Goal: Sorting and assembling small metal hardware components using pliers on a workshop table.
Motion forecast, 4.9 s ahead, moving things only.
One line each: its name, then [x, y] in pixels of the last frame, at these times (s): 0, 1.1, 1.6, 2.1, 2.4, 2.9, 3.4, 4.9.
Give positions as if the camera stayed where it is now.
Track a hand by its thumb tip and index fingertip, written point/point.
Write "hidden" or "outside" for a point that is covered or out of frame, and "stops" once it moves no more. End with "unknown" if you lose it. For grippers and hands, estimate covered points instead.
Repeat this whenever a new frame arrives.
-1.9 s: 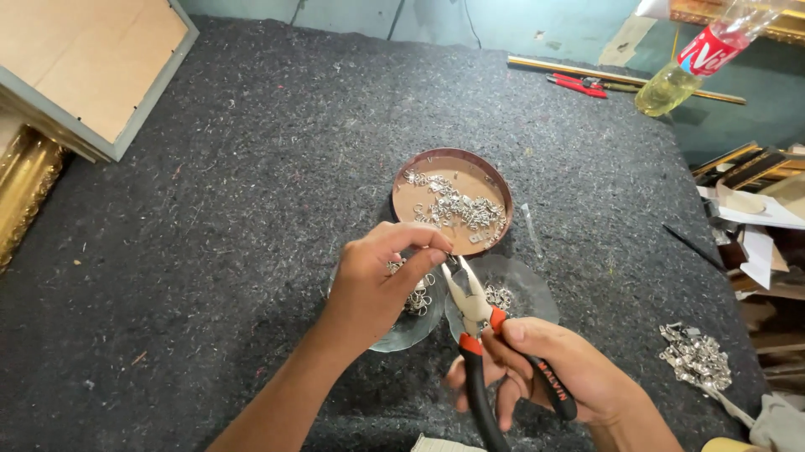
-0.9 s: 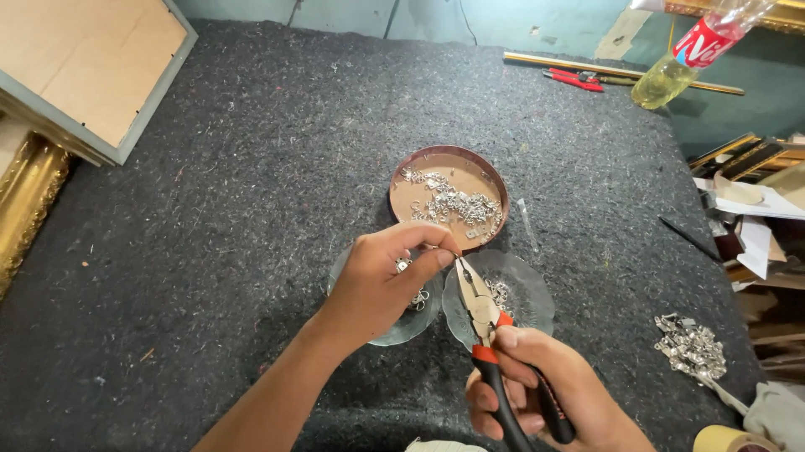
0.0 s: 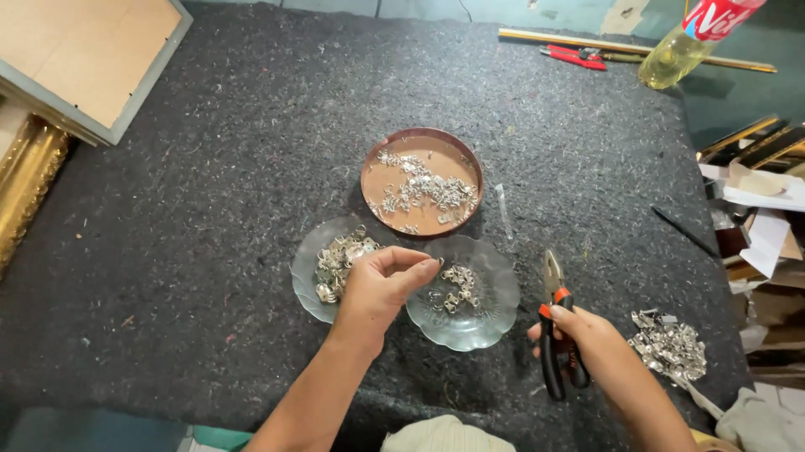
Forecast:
pliers with black and orange handles: [556, 309] [541, 280] stops
small metal hanger plate: hidden hidden hidden [416, 218] [389, 225] [380, 222] stops
left hand: [437, 265]/[435, 265] [411, 248]/[412, 248] [430, 197]/[422, 198] [415, 218]/[416, 222] [386, 227]/[385, 229] [378, 223]/[376, 226] [379, 214]/[380, 217] [379, 218]/[378, 220]
right hand: [553, 306]/[530, 329] [528, 294]/[543, 291] [523, 292]/[542, 287] [478, 214]/[482, 207] [434, 197]/[425, 191] [422, 190]/[425, 198] [423, 192]/[422, 193] [411, 186]/[412, 184]

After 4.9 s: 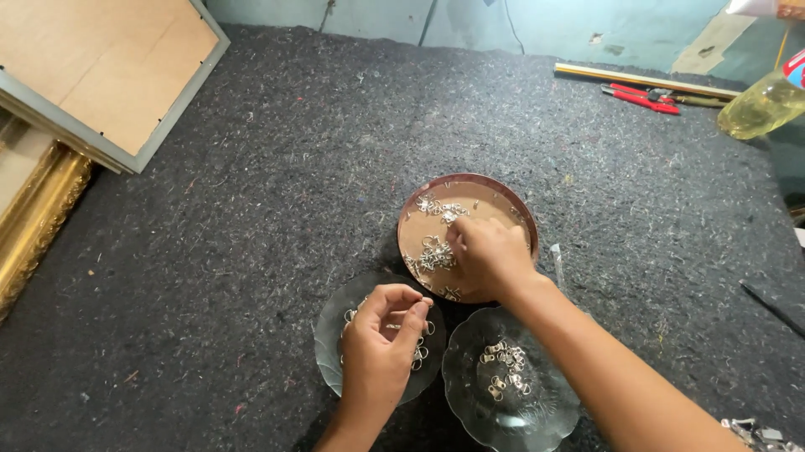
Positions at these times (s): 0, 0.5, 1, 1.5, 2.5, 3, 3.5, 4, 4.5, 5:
small metal hanger plate: [428, 301] [421, 300] [416, 299] [526, 357] outside outside outside outside outside outside
small metal D-ring: hidden hidden [468, 244] [558, 349] outside outside outside outside outside outside
left hand: [425, 303]/[423, 304] [418, 304]/[416, 304] [413, 307]/[415, 308] [512, 365]/[511, 367] outside outside outside outside outside outside
right hand: [456, 247]/[457, 244] [453, 250]/[448, 251] [465, 255]/[469, 256] [576, 350]/[587, 340] outside outside outside outside outside outside

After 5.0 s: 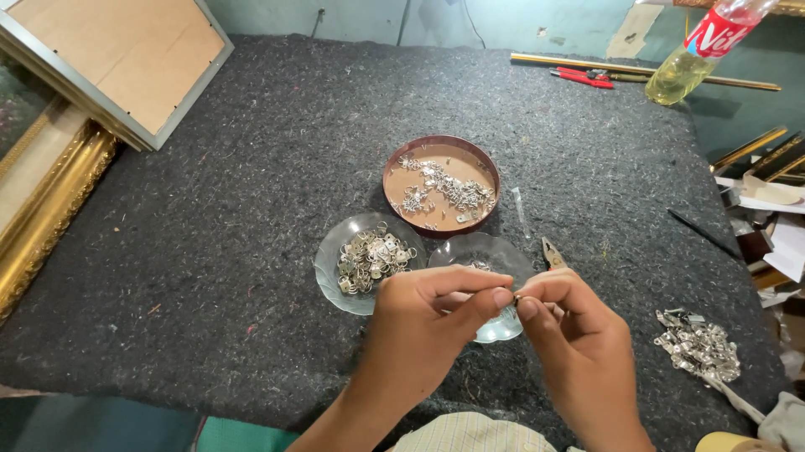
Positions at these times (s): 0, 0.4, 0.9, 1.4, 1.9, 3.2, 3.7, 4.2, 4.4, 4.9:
small metal hanger plate: [514, 299] [516, 293] [515, 299] [514, 299] [501, 286] [510, 264] [511, 259] [488, 232] [479, 227] [444, 209]
small metal D-ring: [517, 300] [519, 296] [520, 304] [519, 299] [505, 287] [513, 264] [514, 257] [491, 232] [482, 227] [448, 207]
left hand: [503, 293]/[510, 287] [514, 322]/[520, 287] [512, 320]/[515, 299] [511, 305]/[510, 313] [500, 293]/[499, 293] [507, 265]/[507, 266] [503, 258]/[507, 253] [483, 239]/[487, 236] [474, 235]/[481, 228] [439, 212]/[437, 220]
right hand: [525, 300]/[518, 308] [533, 298]/[526, 310] [533, 301]/[526, 312] [528, 300]/[527, 308] [515, 298]/[514, 289] [521, 274]/[514, 278] [517, 272]/[506, 276] [538, 294]/[545, 272] [556, 300]/[555, 271] [576, 274]/[578, 297]

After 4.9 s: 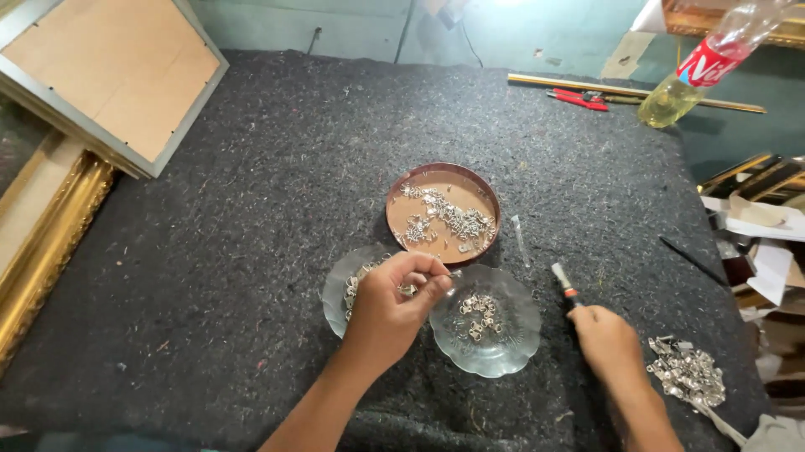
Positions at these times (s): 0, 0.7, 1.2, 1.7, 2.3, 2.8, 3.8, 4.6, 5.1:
pliers with black and orange handles: [575, 303] [408, 364] [388, 375] [393, 389] [542, 359] [602, 362] [564, 272] stops
small metal hanger plate: [454, 275] [372, 252] [334, 272] [343, 282] [439, 282] hidden hidden hidden hidden
small metal D-ring: [458, 274] [377, 255] [336, 274] [345, 284] [443, 282] hidden hidden hidden hidden
left hand: [449, 279]/[447, 284] [360, 243]/[370, 243] [320, 265]/[343, 271] [328, 274]/[347, 285] [432, 284]/[432, 290] [470, 308]/[468, 308] [419, 235]/[417, 234] [431, 210]/[423, 207] [447, 206]/[451, 212]
right hand: [573, 310]/[574, 330] [436, 359]/[399, 378] [397, 370]/[378, 383] [390, 383]/[374, 422] [539, 350]/[510, 367] [591, 370]/[581, 376] [563, 288]/[567, 280] [559, 284]/[563, 281] [559, 283]/[560, 278]

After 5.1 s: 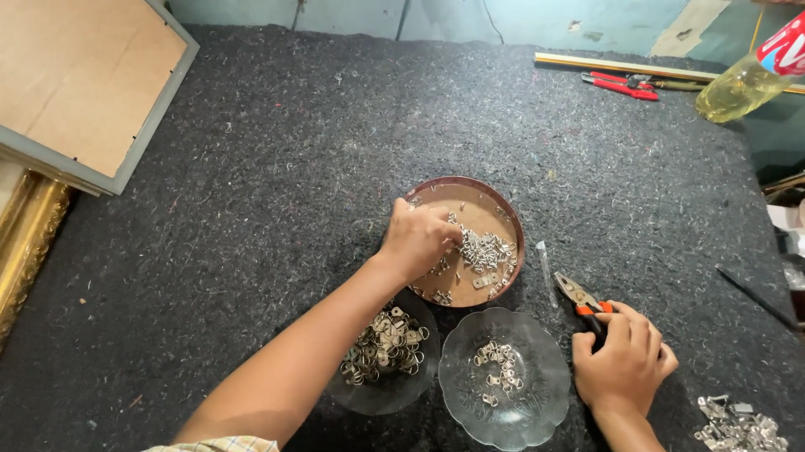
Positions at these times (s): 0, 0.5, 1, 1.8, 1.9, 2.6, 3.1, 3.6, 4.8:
small metal hanger plate: hidden hidden hidden [472, 404] [480, 424] outside outside outside outside
small metal D-ring: hidden hidden hidden hidden hidden hidden [437, 435] outside [476, 445]
left hand: [455, 237]/[460, 244] [432, 236]/[439, 246] [437, 250]/[448, 263] [469, 411]/[474, 409] [476, 429]/[479, 425] [380, 370]/[362, 351] outside/[438, 435] outside outside/[487, 436]
right hand: [591, 336]/[591, 327] [590, 337]/[591, 327] [591, 340]/[594, 329] [576, 402]/[569, 379] [550, 451]/[533, 433] outside outside outside/[520, 440] outside

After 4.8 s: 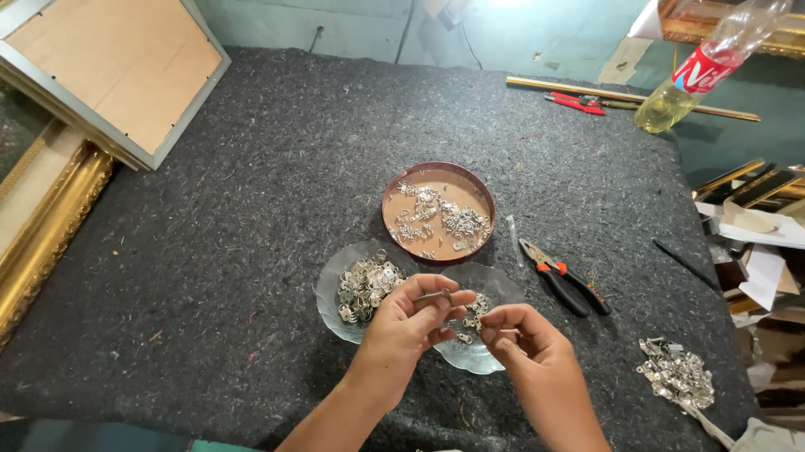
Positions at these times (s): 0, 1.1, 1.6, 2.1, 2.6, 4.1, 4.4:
small metal D-ring: [445, 294] [474, 313] [468, 314] [477, 332] [469, 321] [488, 320] [492, 320]
left hand: [449, 296]/[454, 291] [471, 317]/[473, 315] [468, 318]/[456, 312] [474, 333]/[462, 326] [465, 320]/[450, 319] [486, 342]/[484, 329] [490, 342]/[488, 332]

